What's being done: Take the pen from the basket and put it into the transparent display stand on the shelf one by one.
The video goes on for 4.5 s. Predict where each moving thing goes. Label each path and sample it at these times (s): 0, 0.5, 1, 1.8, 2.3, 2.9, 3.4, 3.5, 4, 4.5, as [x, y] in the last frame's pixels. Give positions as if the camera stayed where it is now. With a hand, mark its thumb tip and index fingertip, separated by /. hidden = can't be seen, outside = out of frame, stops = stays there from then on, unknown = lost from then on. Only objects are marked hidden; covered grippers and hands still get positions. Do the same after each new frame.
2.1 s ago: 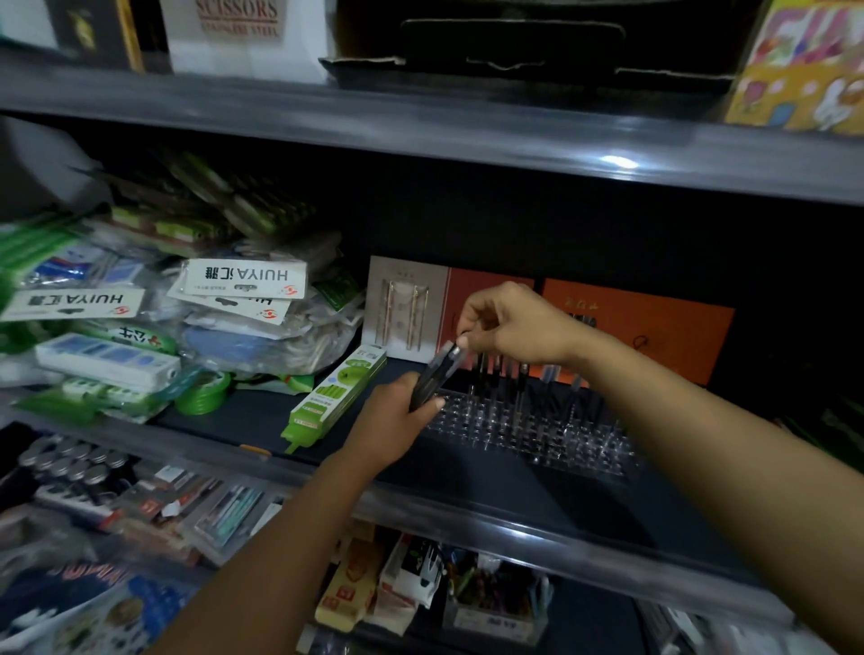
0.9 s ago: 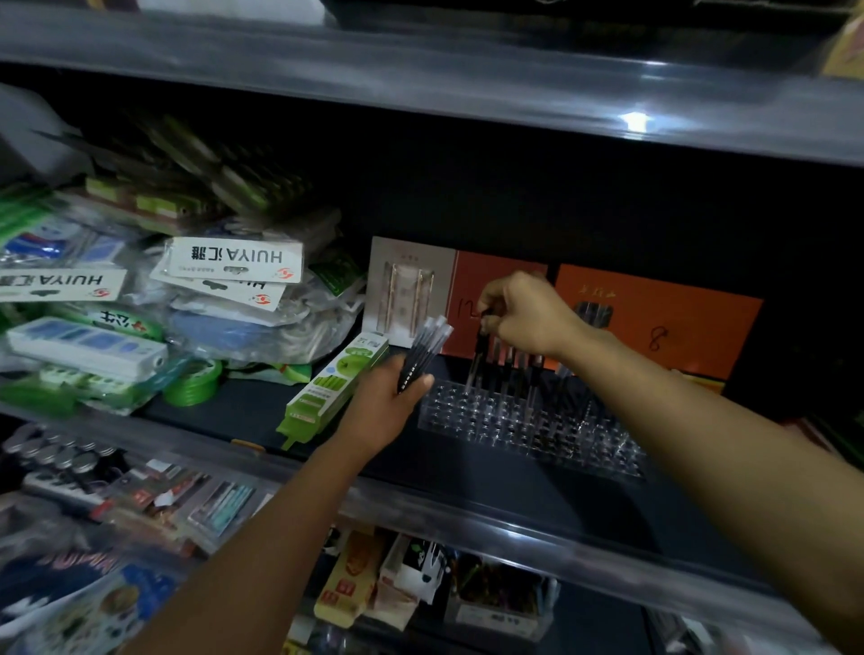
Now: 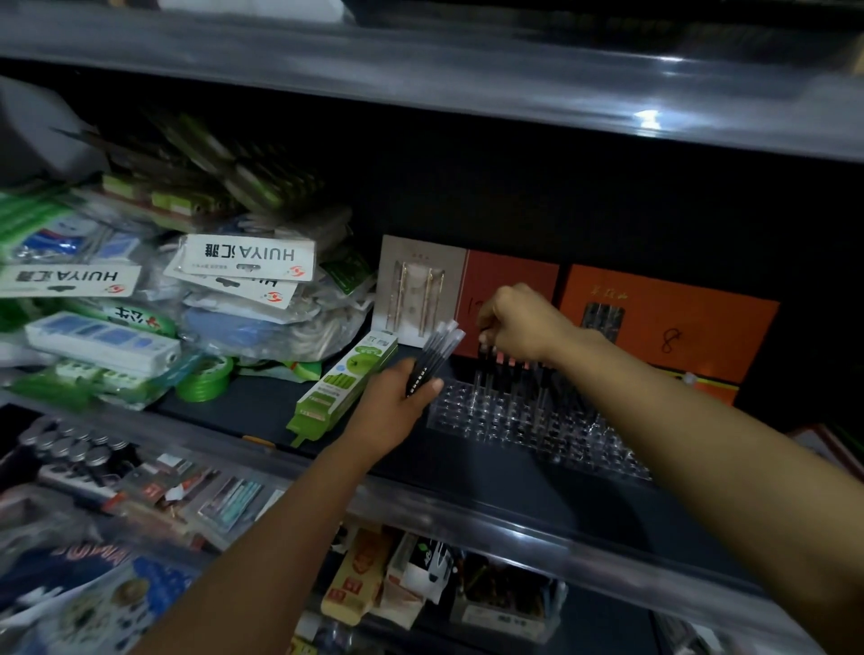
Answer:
black pen with clear cap: hidden [452, 342] [461, 335] [476, 349] [476, 351] [470, 361] stops
left hand: [437, 378]/[435, 382] [450, 373]/[446, 384] [427, 372]/[425, 385] [423, 372]/[415, 389] [429, 374]/[421, 389] stops
right hand: [483, 336]/[480, 336] [464, 331]/[467, 330] [494, 296]/[494, 295] [493, 312]/[486, 310] [492, 316]/[491, 313] [471, 333]/[471, 337] [470, 327]/[474, 329] [469, 328]/[472, 329] [486, 327]/[479, 329] [494, 333]/[485, 337]

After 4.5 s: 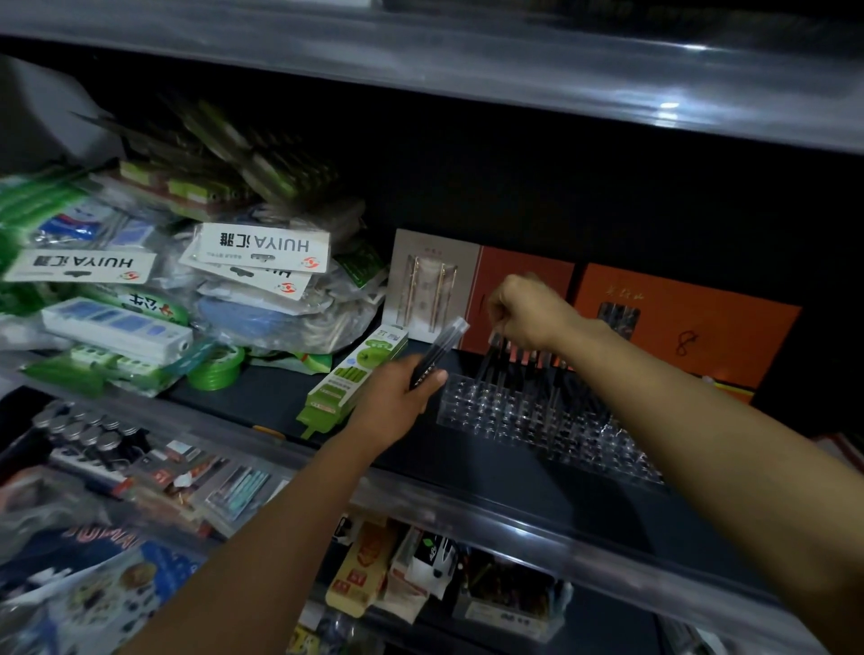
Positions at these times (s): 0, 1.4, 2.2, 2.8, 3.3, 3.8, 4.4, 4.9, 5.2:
bunch of black pens: [436, 354] [443, 358] [423, 359] [409, 354] [410, 356] [410, 358] [417, 355] [407, 358] [411, 360]
black pen with clear cap: hidden [457, 347] [485, 305] [472, 343] [476, 344] [471, 361] hidden hidden hidden
black pen with clear cap: hidden hidden hidden hidden hidden hidden [429, 346] [466, 321] [489, 341]
left hand: [443, 370]/[434, 387] [455, 377]/[447, 392] [431, 375]/[420, 395] [411, 366]/[402, 370] [407, 367]/[397, 378] [409, 369]/[401, 375] [421, 364]/[411, 374] [404, 371]/[390, 386] [417, 373]/[401, 393]
right hand: [508, 331]/[499, 335] [473, 335]/[475, 330] [513, 267]/[519, 262] [483, 298]/[481, 306] [486, 299]/[487, 305] [476, 332]/[478, 337] [442, 329]/[456, 327] [494, 278]/[497, 284] [516, 298]/[508, 301]

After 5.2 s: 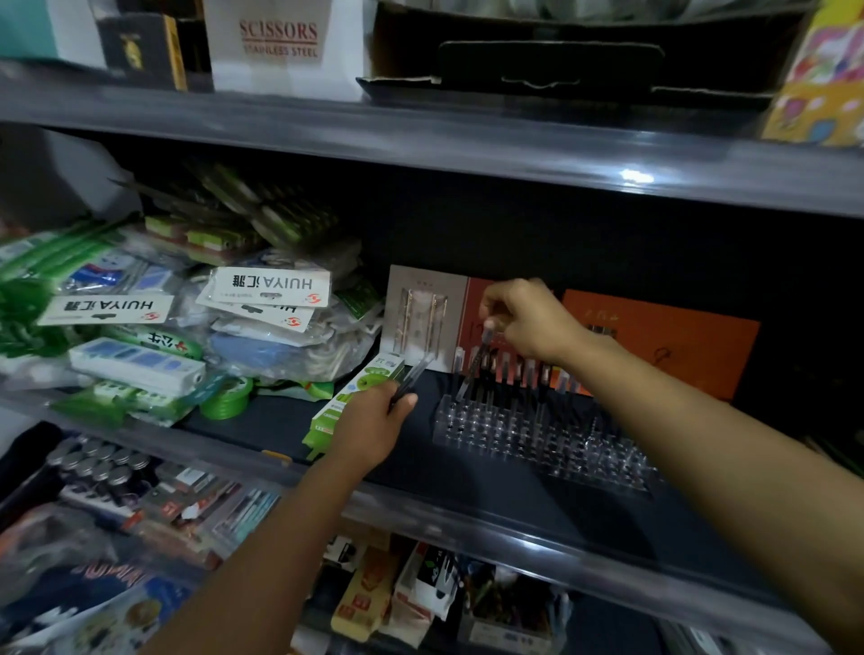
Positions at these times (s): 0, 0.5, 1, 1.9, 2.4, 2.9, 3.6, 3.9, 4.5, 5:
bunch of black pens: [406, 382] [411, 379] [408, 381] [430, 380] [450, 385] [461, 380] [447, 373] [447, 374] [442, 375] hidden
black pen with clear cap: [475, 362] [464, 370] [457, 377] hidden hidden hidden hidden hidden hidden hidden
black pen with clear cap: hidden hidden hidden [440, 369] [489, 355] [529, 363] [481, 377] [475, 380] [467, 377] hidden
left hand: [412, 393]/[398, 412] [414, 390]/[401, 405] [411, 390]/[397, 401] [438, 390]/[424, 411] [460, 393]/[445, 414] [462, 392]/[445, 415] [446, 388]/[425, 410] [447, 390]/[426, 411] [442, 389]/[423, 411] [474, 384]/[464, 403]
right hand: [497, 323]/[490, 325] [487, 334]/[472, 339] [461, 353]/[463, 356] [456, 362]/[446, 350] [527, 322]/[523, 324] [549, 324]/[546, 325] [489, 340]/[489, 346] [481, 355]/[482, 350] [473, 357]/[464, 347] [490, 359]/[483, 353]

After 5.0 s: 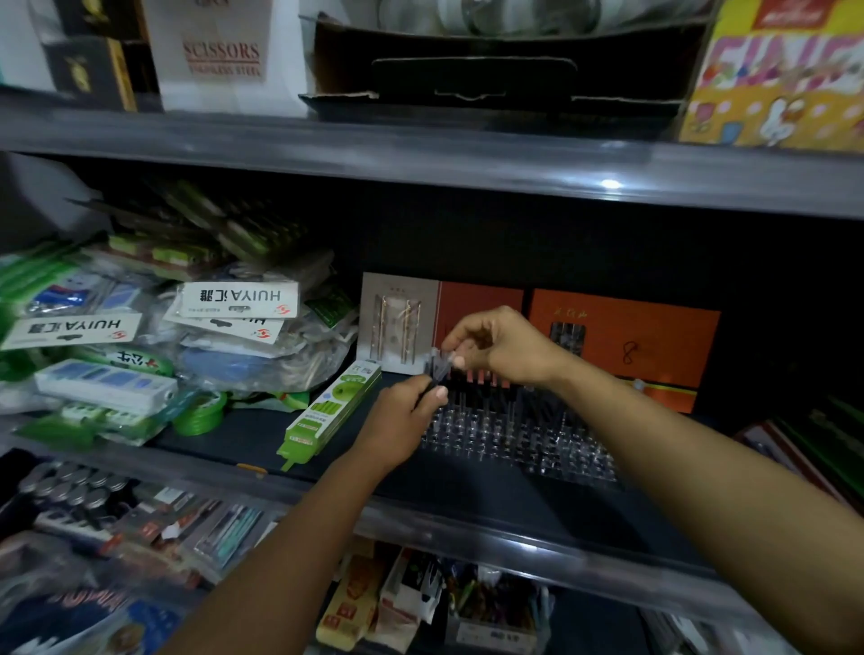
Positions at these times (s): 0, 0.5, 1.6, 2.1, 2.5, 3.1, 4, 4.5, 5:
black pen with clear cap: [437, 374] [450, 361] [427, 382] [425, 389] [421, 393] hidden hidden hidden hidden
left hand: [441, 386]/[432, 405] [420, 403]/[408, 418] [396, 407]/[394, 415] [390, 407]/[389, 416] [388, 400]/[387, 409] [176, 546]/[166, 561] outside outside outside
right hand: [454, 360]/[448, 355] [480, 324]/[483, 325] [430, 354]/[437, 349] [427, 362]/[429, 363] [415, 368]/[417, 364] [230, 518]/[233, 524] outside outside outside

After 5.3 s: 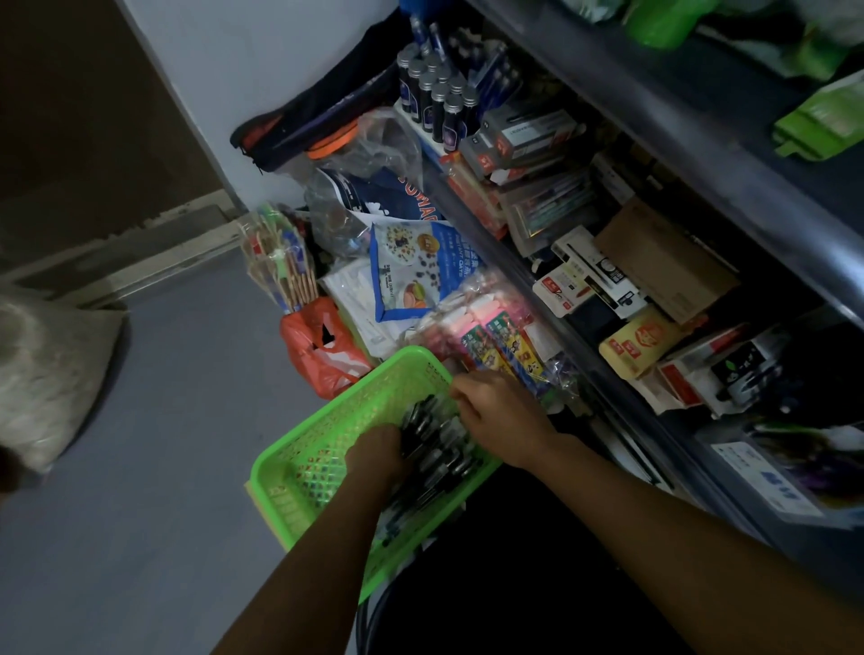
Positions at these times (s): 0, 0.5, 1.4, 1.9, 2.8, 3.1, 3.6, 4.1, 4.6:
second bunch of black pens: [413, 435] [412, 444] [763, 252] outside outside outside outside outside outside
left hand: [406, 456]/[390, 441] [409, 446]/[393, 439] [689, 293]/[672, 290] outside outside outside outside outside outside
right hand: [462, 397]/[460, 404] [471, 391]/[470, 399] outside outside unknown

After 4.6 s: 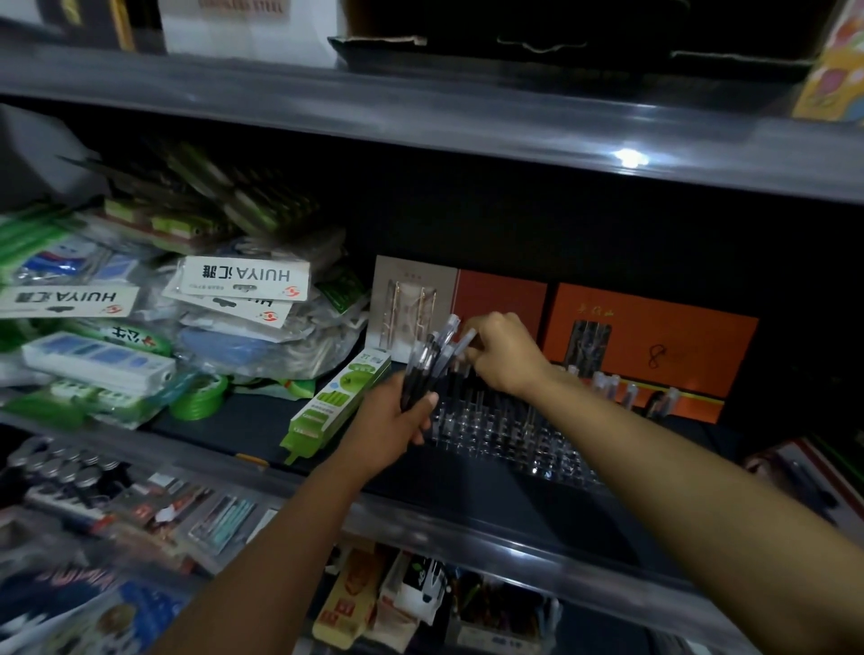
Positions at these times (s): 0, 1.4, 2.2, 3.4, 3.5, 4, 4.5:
second bunch of black pens: [428, 363] [417, 375] [423, 372] [448, 385] [449, 383] [429, 384] [426, 385]
black pen with clear cap: hidden [489, 357] [476, 379] hidden hidden hidden hidden
black pen with clear cap: hidden hidden hidden [475, 366] [477, 359] [502, 329] [480, 364]
left hand: [434, 392]/[431, 390] [421, 404]/[419, 410] [427, 402]/[426, 405] [453, 411]/[447, 417] [452, 409]/[446, 415] [426, 413]/[422, 405] [426, 408]/[420, 407]
right hand: [469, 353]/[461, 356] [526, 309]/[521, 308] [501, 346]/[489, 354] [487, 335]/[493, 344] [500, 324]/[505, 336] [545, 287]/[547, 300] [507, 334]/[508, 337]

